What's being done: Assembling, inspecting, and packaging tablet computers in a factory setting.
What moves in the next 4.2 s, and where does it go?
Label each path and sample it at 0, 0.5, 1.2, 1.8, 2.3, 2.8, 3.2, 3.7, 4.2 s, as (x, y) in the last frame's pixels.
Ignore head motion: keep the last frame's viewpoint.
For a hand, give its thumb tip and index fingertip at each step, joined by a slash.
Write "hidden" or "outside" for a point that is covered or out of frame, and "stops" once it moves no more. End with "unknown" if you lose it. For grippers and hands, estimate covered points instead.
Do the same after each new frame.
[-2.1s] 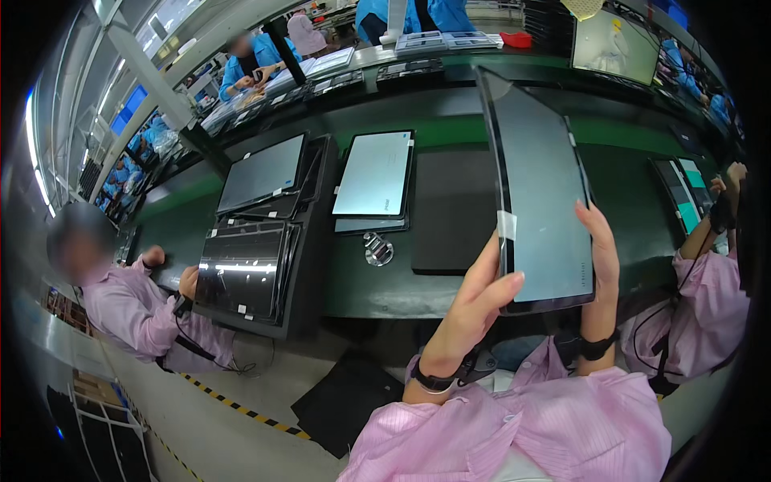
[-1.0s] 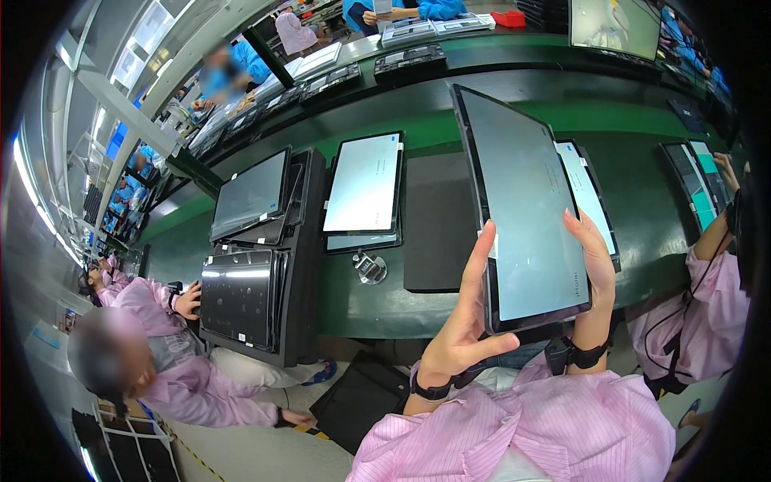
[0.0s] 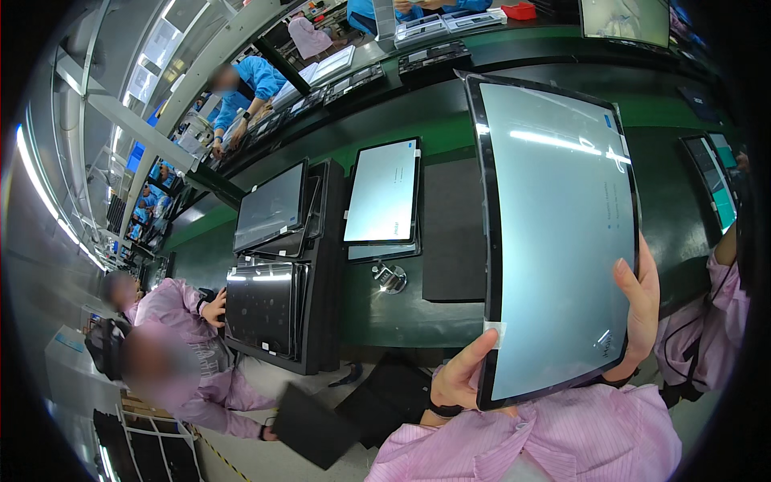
tablet with white tape tabs: (554, 235) (542, 237) (539, 228) (530, 213) (534, 217) (522, 212) (494, 194) (474, 277) (467, 292)
left hand: (452, 410)/(499, 317) (524, 398)/(462, 292) (530, 315)/(487, 213) (485, 307)/(470, 218) (503, 306)/(469, 220) (515, 292)/(460, 210) (487, 278)/(419, 206) (312, 243)/(355, 256) (356, 333)/(403, 345)
right hand: (617, 262)/(613, 218) (601, 245)/(595, 207) (583, 219)/(568, 215) (568, 213)/(558, 207) (572, 211)/(561, 209) (565, 205)/(552, 197) (537, 180)/(519, 185) (546, 258)/(542, 213) (531, 233)/(514, 222)

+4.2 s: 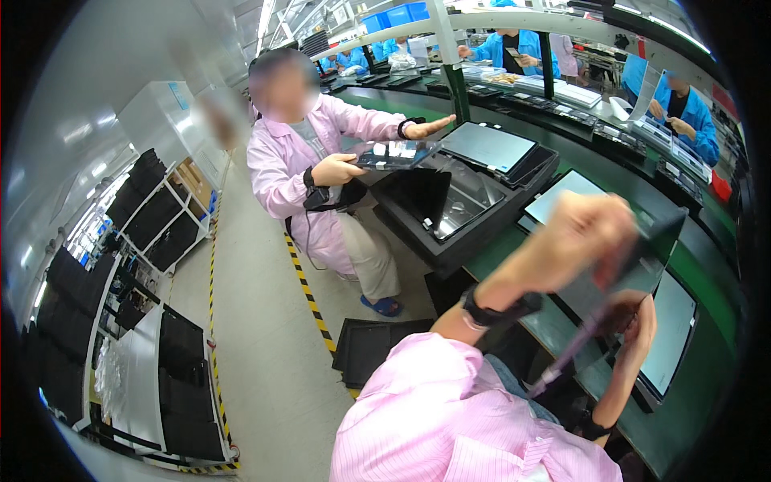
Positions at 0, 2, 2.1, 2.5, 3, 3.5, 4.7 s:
tablet with white tape tabs: (608, 289) (625, 326) (621, 323) (634, 249) (599, 246) (597, 256) (577, 281)
left hand: (625, 216)/(616, 252) (666, 279)/(653, 294) (661, 275)/(649, 286) (561, 153)/(588, 190) (516, 123)/(543, 164) (527, 122)/(546, 165) (519, 120)/(546, 169)
right hand: (642, 306)/(635, 294) (696, 289)/(674, 315) (695, 289)/(674, 313) (661, 252)/(673, 259) (649, 336)/(658, 324) (652, 329)/(655, 327) (586, 399)/(608, 381)

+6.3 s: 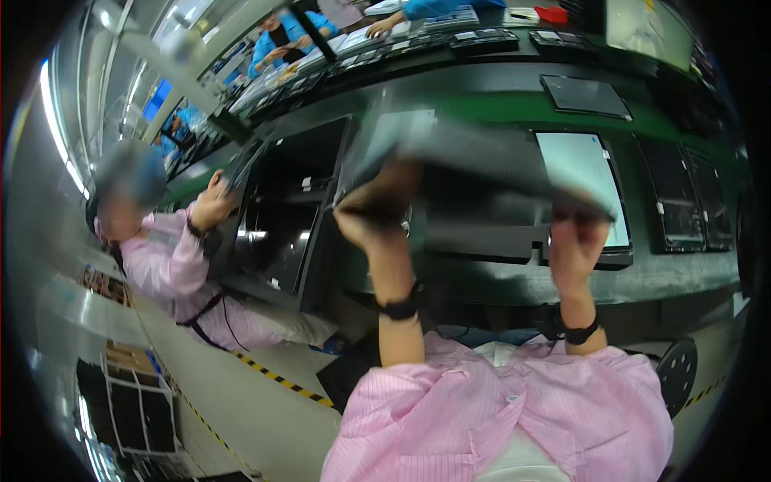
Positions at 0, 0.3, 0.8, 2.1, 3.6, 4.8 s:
tablet with white tape tabs: (476, 193) (490, 244) (491, 231) (481, 188) stops
left hand: (337, 201)/(361, 183) (376, 278)/(412, 250) (448, 229)/(449, 212) (487, 233)/(448, 197) (533, 164)/(515, 131) unknown
right hand: (559, 214)/(551, 182) (555, 152)/(534, 158) (528, 150)/(542, 173) (433, 134)/(405, 135) (611, 208)/(618, 195) (553, 260)/(577, 217)

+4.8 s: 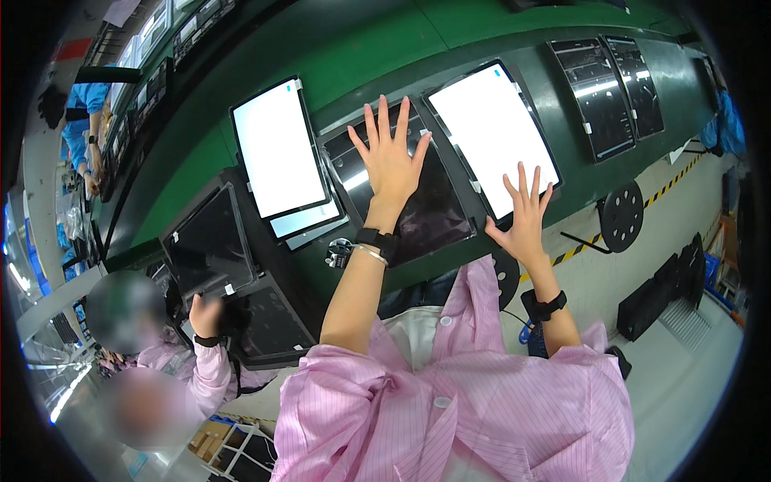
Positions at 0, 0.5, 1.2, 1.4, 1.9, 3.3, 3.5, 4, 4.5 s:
tablet with white tape tabs: (400, 187) (400, 187) (400, 187) (400, 187) (428, 151) hidden hidden hidden hidden
tablet with lit screen: (494, 142) (494, 142) (494, 142) (494, 142) (544, 119) hidden hidden hidden hidden
flat black foam pad: (404, 187) (404, 187) (404, 187) (404, 187) (442, 152) hidden hidden hidden hidden
tablet with lit screen: (279, 149) (279, 149) (279, 149) (279, 149) (279, 149) (281, 147) (289, 132) (315, 124) (322, 127)
right hand: (495, 218)/(508, 176) (494, 214)/(510, 173) (514, 201)/(525, 168) (551, 137)/(562, 127) (574, 116)/(567, 124) (289, 92)/(312, 56) (293, 92)/(312, 81) (326, 83)/(340, 78) (320, 92)/(346, 67)

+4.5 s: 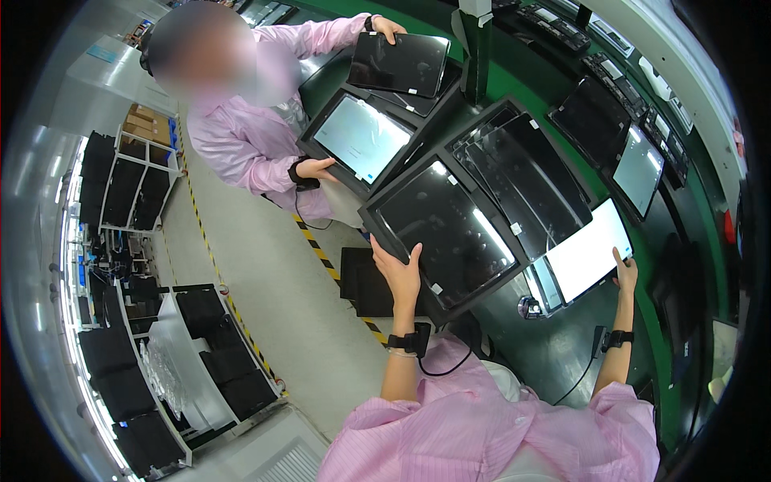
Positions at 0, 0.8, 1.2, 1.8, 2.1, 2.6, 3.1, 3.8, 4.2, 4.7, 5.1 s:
black foam tray holding two tablets: (383, 120) (383, 120) (383, 120) (352, 112) (344, 119) (460, 178) (488, 176) (493, 198) stops
black two-compartment foam tray: (371, 283) (371, 283) (371, 283) (371, 283) (371, 283) (371, 283) (371, 283) (371, 283) (390, 290) (365, 302) (428, 206)
left hand: (418, 244)/(375, 235) (355, 202)/(346, 197) (364, 178)/(346, 187) (310, 178)/(317, 181) (297, 214)/(303, 207) (397, 285)/(397, 274) (422, 260)/(397, 254) (389, 330)/(393, 334) (410, 318)/(409, 327) (366, 357)/(373, 358) (336, 373)/(331, 348)
right hand: (615, 250)/(626, 260) (538, 231)/(539, 194) (473, 90)/(474, 77) (446, 48)/(458, 64) (448, 49)/(457, 64) (598, 163)/(592, 166) (607, 153)/(609, 141) (439, 362)/(439, 355) (492, 343)/(494, 344) (411, 382)/(412, 352) (476, 426)/(506, 405)

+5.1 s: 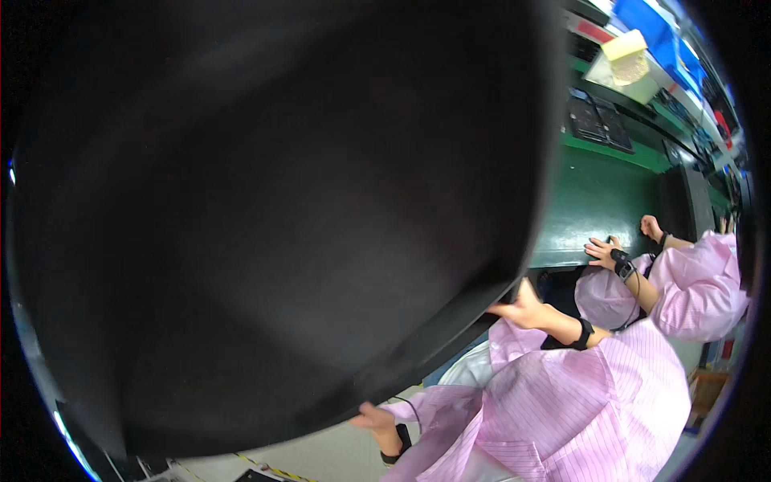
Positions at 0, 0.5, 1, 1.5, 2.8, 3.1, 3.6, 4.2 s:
tablet with lit screen: (425, 162) (425, 162) (429, 175) (443, 185) (551, 172) stops
black two-compartment foam tray: (289, 217) (546, 198) stops
left hand: (359, 399)/(340, 388) (415, 227)/(400, 226) (419, 227)/(389, 227) (428, 235)/(414, 235) (432, 222)/(404, 200) stops
right hand: (484, 311)/(482, 273) (578, 228)/(594, 217) (447, 158)/(461, 142) (457, 170)/(469, 158) (441, 258)/(434, 252) (440, 258)/(436, 256) (491, 138)/(492, 110) (491, 101)/(477, 88)

